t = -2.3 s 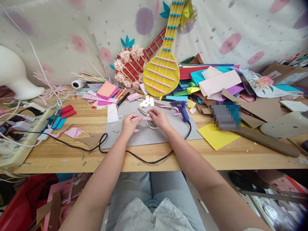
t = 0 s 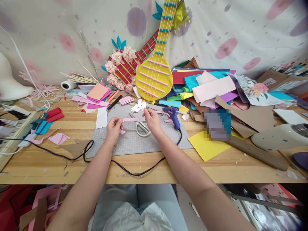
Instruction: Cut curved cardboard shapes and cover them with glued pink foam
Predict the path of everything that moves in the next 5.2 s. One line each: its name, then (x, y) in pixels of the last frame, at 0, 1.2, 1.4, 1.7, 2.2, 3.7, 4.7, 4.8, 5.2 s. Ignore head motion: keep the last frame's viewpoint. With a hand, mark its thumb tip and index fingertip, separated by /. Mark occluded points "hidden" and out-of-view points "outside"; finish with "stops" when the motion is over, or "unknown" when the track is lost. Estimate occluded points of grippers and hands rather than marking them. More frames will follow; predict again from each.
hook-shaped cardboard piece with pink face: (127, 120) (128, 120) (128, 123) (129, 128) (131, 121) (115, 124) (119, 121) (119, 120) (121, 121)
hook-shaped cardboard piece with pink face: (166, 114) (166, 114) (166, 114) (166, 114) (166, 114) (166, 114) (161, 114) (161, 114) (139, 116)
blue hot glue gun: (172, 114) (172, 114) (172, 114) (172, 114) (172, 114) (180, 113) (179, 117) stops
left hand: (123, 118)/(121, 121) (127, 122)/(125, 122) (129, 124)/(127, 125) (131, 127)/(127, 130) (128, 124)/(127, 128) (117, 118)/(120, 119) (122, 119)/(126, 120) (122, 121)/(128, 120) (125, 121)/(130, 120)
right hand: (144, 109)/(143, 118) (145, 110)/(148, 118) (138, 120)/(141, 122) (136, 123)/(140, 127) (147, 114)/(148, 121) (173, 115)/(176, 115) (170, 122)/(167, 120) (169, 121)/(167, 121) (145, 120)/(145, 116)

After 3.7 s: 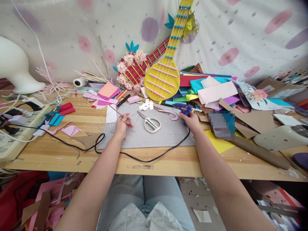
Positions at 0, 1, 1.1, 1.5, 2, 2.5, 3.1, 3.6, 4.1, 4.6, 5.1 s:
hook-shaped cardboard piece with pink face: (125, 119) (129, 116) (130, 115) (132, 116) (131, 115) (138, 117) (139, 120) (148, 116) (148, 117) (148, 117) (148, 119)
hook-shaped cardboard piece with pink face: (171, 113) (168, 112) (168, 112) (152, 110) (147, 112) (157, 111) stops
left hand: (128, 113)/(129, 114) (133, 114)/(136, 115) (133, 116)/(138, 115) (135, 116)/(140, 116) (135, 116)/(138, 115) (141, 120)/(142, 117) (142, 122)/(144, 123) (130, 115)/(134, 121) (134, 119)/(132, 122) (134, 119)/(136, 120) (147, 124)/(145, 131)
right hand: (180, 113)/(181, 115) (176, 120)/(173, 119) (175, 119)/(173, 119) (155, 115)/(155, 112) (155, 114)/(158, 111) (141, 123)/(142, 117) (142, 123)/(145, 117) (148, 120)/(149, 119) (147, 120)/(151, 117) (147, 119)/(150, 118) (142, 130)/(146, 112)

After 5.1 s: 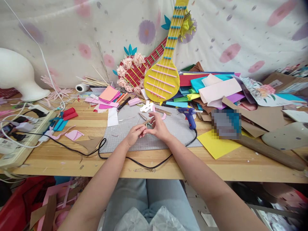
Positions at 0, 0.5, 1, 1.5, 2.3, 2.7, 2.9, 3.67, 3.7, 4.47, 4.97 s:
hook-shaped cardboard piece with pink face: (148, 121) (146, 122) (145, 123) (147, 122) (147, 120) (146, 119) (154, 121) (144, 128) (144, 128) (152, 125) (154, 121)
white-handled scissors: (149, 124) (149, 124) (149, 124) (149, 124) (149, 124) (149, 124) (149, 124) (150, 122) (151, 122) (164, 116) (164, 116)
left hand: (147, 126)/(145, 134) (145, 126)/(142, 131) (148, 131)/(142, 136) (129, 116)/(126, 121) (131, 117)/(131, 113) (132, 119)/(136, 119) (127, 117)/(131, 116) (136, 127)/(136, 117) (135, 127)/(136, 117) (142, 125)/(147, 119) (134, 120)/(132, 113)
right hand: (142, 133)/(147, 114) (143, 134)/(146, 115) (142, 137)/(143, 119) (157, 113)/(157, 120) (154, 118)/(154, 119) (152, 123)/(153, 118) (156, 118)/(157, 114) (150, 127)/(153, 120) (150, 127)/(153, 120) (152, 120)/(153, 117) (154, 121)/(152, 118)

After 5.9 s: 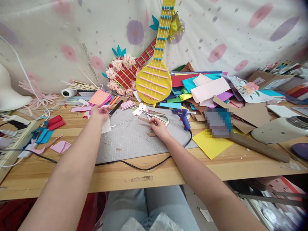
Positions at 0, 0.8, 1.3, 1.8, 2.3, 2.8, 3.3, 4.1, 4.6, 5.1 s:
hook-shaped cardboard piece with pink face: (149, 122) (145, 129) hidden hidden hidden hidden hidden (144, 127) (146, 126) (149, 123)
folded pink sheet: (88, 108) (136, 113) (136, 115) (126, 118) (134, 122) (138, 124) (148, 128) (133, 125) (126, 123) (123, 124)
left hand: (101, 106)/(102, 105) (138, 136)/(137, 128) (137, 127)/(138, 123) (136, 126)/(140, 124) (138, 132)/(141, 129) (137, 133)/(141, 127) (128, 124)/(127, 123) (138, 130)/(132, 123) (130, 129)/(123, 123) (129, 128)/(121, 123)
right hand: (151, 125)/(149, 123) (144, 122)/(145, 127) (136, 130)/(140, 131) (137, 129)/(140, 132) (138, 127)/(140, 125) (139, 127)/(143, 125) (145, 121)/(144, 122) (144, 125)/(141, 117) (150, 127)/(147, 121) (147, 128)/(146, 121)

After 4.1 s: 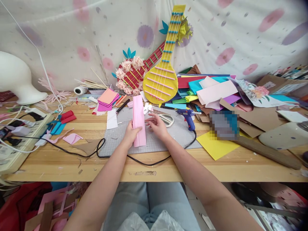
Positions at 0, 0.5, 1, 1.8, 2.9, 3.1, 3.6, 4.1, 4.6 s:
hook-shaped cardboard piece with pink face: (149, 124) (151, 124) (154, 120) (137, 121) (136, 125) (134, 124) (135, 122) stops
folded pink sheet: (139, 121) (133, 119) (130, 120) (135, 114) (135, 114) (133, 113) (134, 112) (135, 109) (134, 107)
left hand: (143, 126)/(138, 120) (135, 125)/(129, 120) (135, 125)/(127, 120) (142, 125)/(138, 120) (138, 124)/(136, 119) (139, 123)/(136, 120) (140, 124)/(136, 120) stops
right hand: (149, 123)/(147, 115) (155, 125)/(152, 119) (153, 125)/(151, 118) (140, 132)/(137, 128) (141, 131)/(144, 126) (142, 126)/(145, 127) (144, 127)/(146, 125) (145, 127)/(148, 126) (146, 125)/(149, 124)

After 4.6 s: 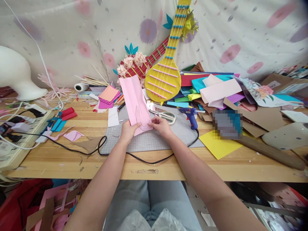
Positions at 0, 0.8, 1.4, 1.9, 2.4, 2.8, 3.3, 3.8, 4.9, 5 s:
hook-shaped cardboard piece with pink face: (139, 119) (136, 120) (137, 122) (138, 126) (140, 126) (140, 126) (135, 119) (133, 117) stops
folded pink sheet: (136, 105) (134, 110) (138, 112) (140, 117) (139, 116) (140, 116) (140, 120) (144, 115) stops
blue hot glue gun: (191, 115) (191, 115) (191, 115) (191, 115) (191, 115) (191, 115) (191, 115) (191, 115) (154, 123) (154, 123)
left hand: (143, 123)/(139, 119) (142, 126)/(138, 121) (141, 123)/(139, 121) (135, 126)/(134, 116) (140, 127)/(140, 124) (140, 125)/(139, 123) (134, 117)/(133, 115) (133, 116)/(135, 114) (137, 117)/(135, 114) (137, 117)/(135, 114)
right hand: (148, 124)/(151, 123) (148, 124)/(152, 121) (147, 128)/(149, 125) (147, 129)/(149, 127) (149, 129)/(149, 122) (150, 129)/(149, 122) (161, 117)/(168, 123) (186, 121)/(195, 120) (151, 128)/(155, 131) (151, 128)/(155, 131)

